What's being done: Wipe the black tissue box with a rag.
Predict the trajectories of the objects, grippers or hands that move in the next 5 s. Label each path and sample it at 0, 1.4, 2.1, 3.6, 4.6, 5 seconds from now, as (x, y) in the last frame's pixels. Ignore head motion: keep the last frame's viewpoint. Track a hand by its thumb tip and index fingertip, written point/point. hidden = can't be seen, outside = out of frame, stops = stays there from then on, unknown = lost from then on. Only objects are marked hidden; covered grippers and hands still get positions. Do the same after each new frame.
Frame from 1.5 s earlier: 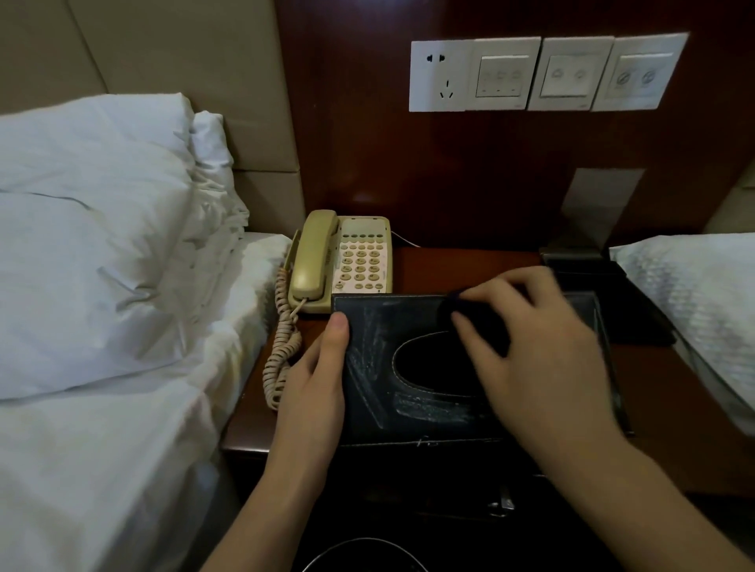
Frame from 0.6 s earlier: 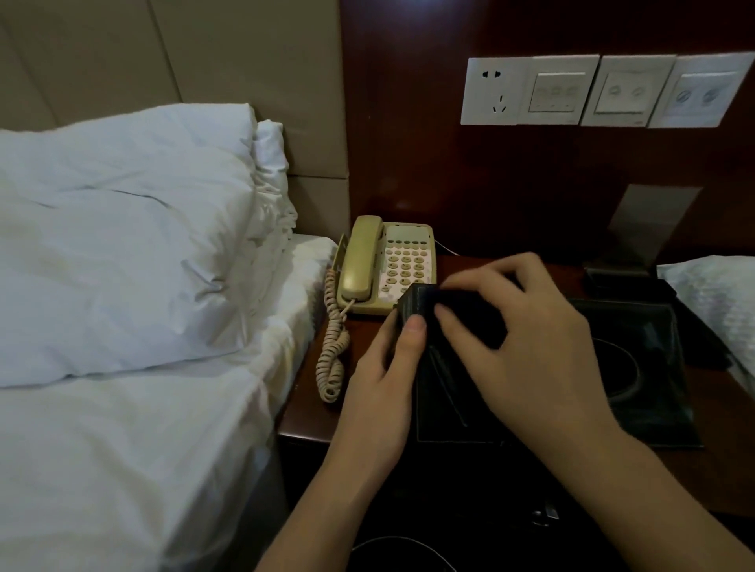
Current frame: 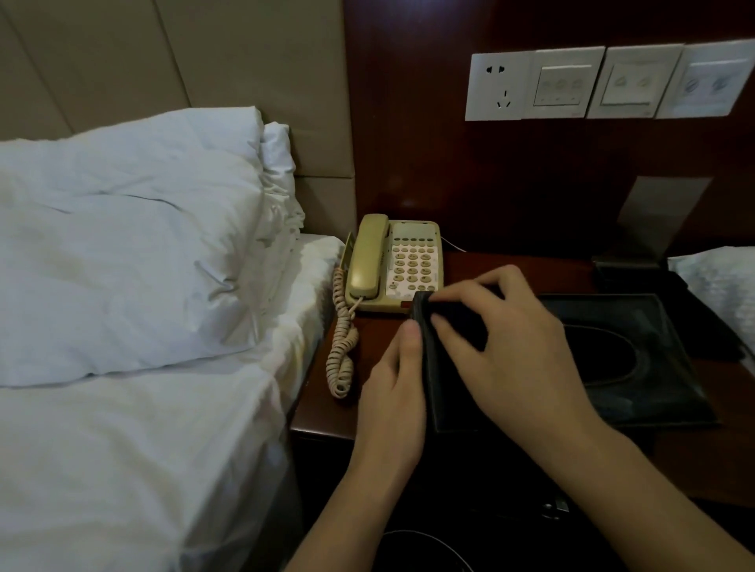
black rag: (462, 327) (511, 431) (574, 421) (650, 421) (739, 389) (676, 326)
left hand: (418, 316)/(439, 314) (493, 350)/(455, 331) (508, 365)/(464, 328) (587, 382)/(570, 375) (597, 389)/(564, 401) (596, 387)/(562, 401)
right hand: (435, 318)/(432, 291) (477, 428)/(478, 395) (541, 417)/(547, 394) (612, 418)/(605, 390) (684, 376)/(721, 369) (647, 313)/(680, 306)

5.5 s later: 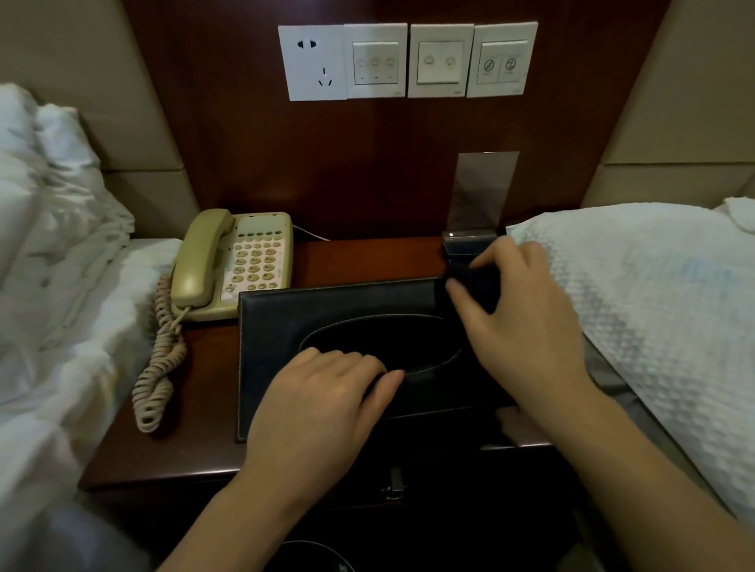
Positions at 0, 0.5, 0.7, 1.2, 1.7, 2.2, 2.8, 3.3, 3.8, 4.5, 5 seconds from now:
black leather tissue box: (375, 356) (376, 356) (375, 354) (368, 345) (350, 333) (376, 454) (321, 454) (328, 462) (333, 463) (311, 452) (308, 453)
black rag: (474, 289) (491, 297) (494, 367) (553, 364) (543, 343) (562, 356) (374, 351) (360, 334) (356, 361) (355, 416) (362, 397)
left hand: (397, 369)/(378, 386) (395, 366)/(379, 385) (396, 367)/(379, 385) (388, 351)/(375, 379) (357, 319)/(365, 350) (352, 331)/(393, 351) (266, 344)/(322, 346) (287, 342)/(342, 336) (282, 344)/(341, 341) (270, 353)/(325, 356) (274, 336)/(336, 351)
right hand: (449, 281)/(475, 273) (462, 286)/(489, 275) (454, 364)/(486, 355) (512, 344)/(542, 340) (575, 278)/(536, 271) (510, 298)/(546, 254) (314, 358)/(336, 324) (315, 337)/(319, 299) (290, 370)/(305, 328) (303, 428)/(306, 383) (318, 411)/(321, 372)

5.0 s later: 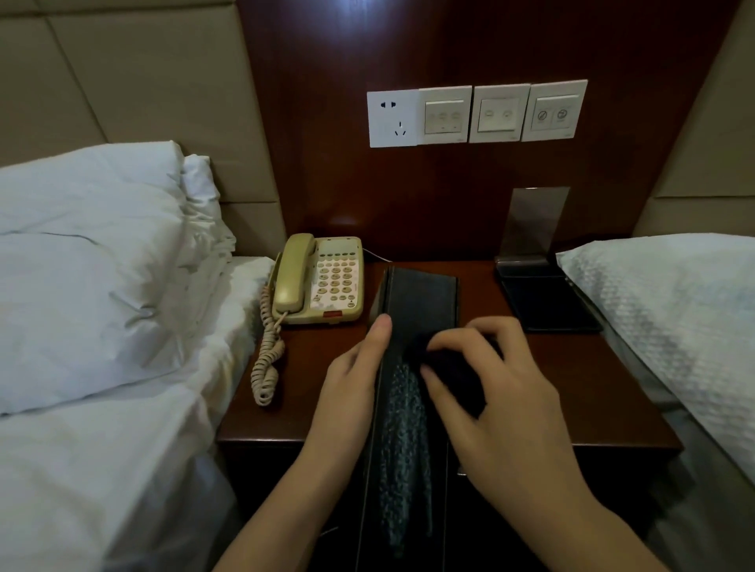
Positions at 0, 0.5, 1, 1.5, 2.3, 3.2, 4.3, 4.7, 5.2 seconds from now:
black leather tissue box: (410, 413) (423, 409) (403, 375) (403, 374) (403, 369) (401, 356) (402, 342) (400, 340) (411, 339)
black rag: (454, 372) (472, 357) (433, 340) (429, 322) (443, 318) (445, 393) (432, 398) (435, 395) (432, 363)
left hand: (392, 325)/(426, 343) (392, 354)/(395, 327) (373, 321)/(367, 277) (356, 321)/(373, 281) (344, 316)/(369, 282) (370, 320)/(365, 312) (354, 335)/(385, 292) (353, 322)/(374, 285) (369, 335)/(380, 295)
right hand: (422, 380)/(424, 353) (441, 356)/(448, 323) (404, 334)/(400, 306) (393, 325)/(384, 295) (417, 317)/(405, 290) (420, 403)/(406, 372) (396, 411)/(377, 380) (401, 408)/(382, 380) (402, 369)/(388, 340)

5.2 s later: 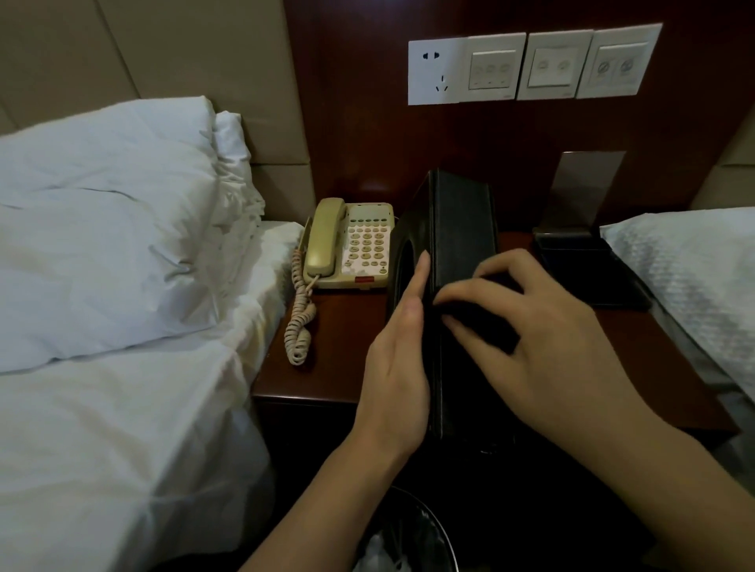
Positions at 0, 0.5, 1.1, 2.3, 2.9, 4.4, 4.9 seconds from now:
black leather tissue box: (458, 301) (448, 301) (440, 304) (430, 304) (459, 306) (555, 309) (547, 311)
black rag: (484, 324) (472, 364) (470, 371) (512, 389) (583, 340) (614, 192) (562, 228)
left hand: (414, 294)/(424, 255) (420, 293)/(412, 250) (440, 293)/(413, 247) (435, 293)/(398, 246) (483, 344)/(447, 254) (504, 257)/(475, 183) (502, 227)/(462, 183)
right hand: (451, 329)/(436, 299) (440, 387)/(417, 354) (435, 392)/(416, 356) (475, 403)/(463, 381) (539, 311)/(539, 299) (552, 198)/(555, 149) (508, 254)/(487, 210)

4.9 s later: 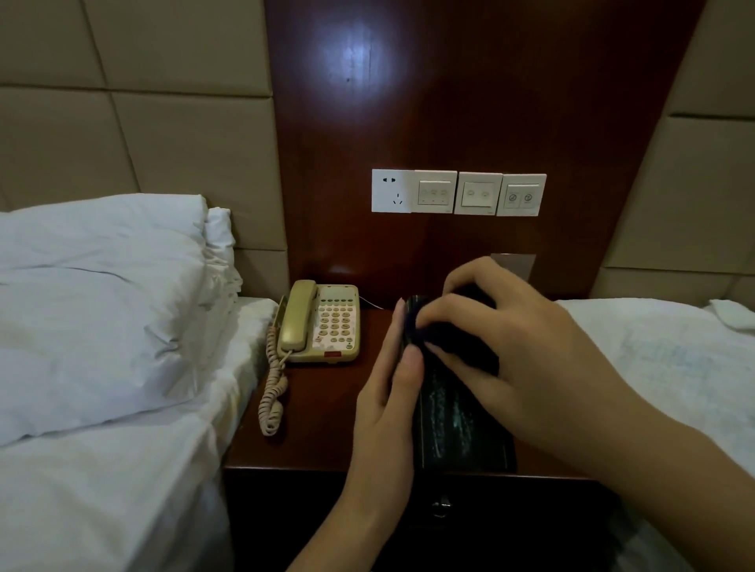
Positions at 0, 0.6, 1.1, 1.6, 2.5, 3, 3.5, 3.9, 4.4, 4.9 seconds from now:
black leather tissue box: (460, 387) (463, 372) (453, 358) (452, 352) (446, 344) (451, 342) (453, 343) (469, 349) (446, 335) (452, 393)
black rag: (462, 336) (486, 310) (482, 356) (475, 350) (498, 389) (512, 382) (487, 300) (502, 322) (525, 373) (547, 305)
left hand: (428, 335)/(407, 297) (423, 333)/(412, 287) (417, 326)/(408, 280) (420, 325)/(404, 277) (422, 335)/(403, 283) (432, 335)/(404, 280) (433, 338)/(411, 281) (445, 343)/(422, 285) (450, 350)/(397, 280) (437, 315)/(426, 280)
right hand: (433, 351)/(421, 322) (458, 313)/(447, 288) (452, 366)/(437, 335) (442, 357)/(427, 330) (460, 393)/(443, 366) (471, 382)/(465, 353) (467, 289)/(463, 264) (480, 316)/(475, 293) (506, 353)/(509, 332) (520, 274)/(527, 250)

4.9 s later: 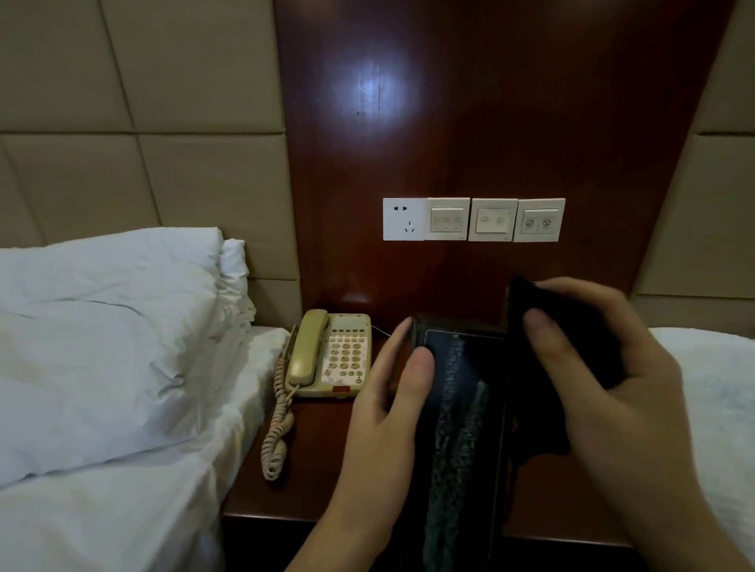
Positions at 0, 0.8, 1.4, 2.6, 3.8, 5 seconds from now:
black leather tissue box: (457, 454) (423, 492) (433, 502) (439, 505) (444, 495) (428, 479)
black rag: (560, 360) (471, 406) (463, 415) (461, 418) (487, 424) (446, 433)
left hand: (437, 365)/(429, 321) (399, 414)/(390, 367) (414, 428)/(408, 378) (427, 421)/(422, 379) (423, 438)/(417, 385) (384, 407)/(403, 374)
right hand: (528, 323)/(536, 294) (453, 401)/(451, 377) (440, 411)/(438, 388) (437, 416)/(433, 391) (464, 417)/(462, 392) (422, 432)/(416, 407)

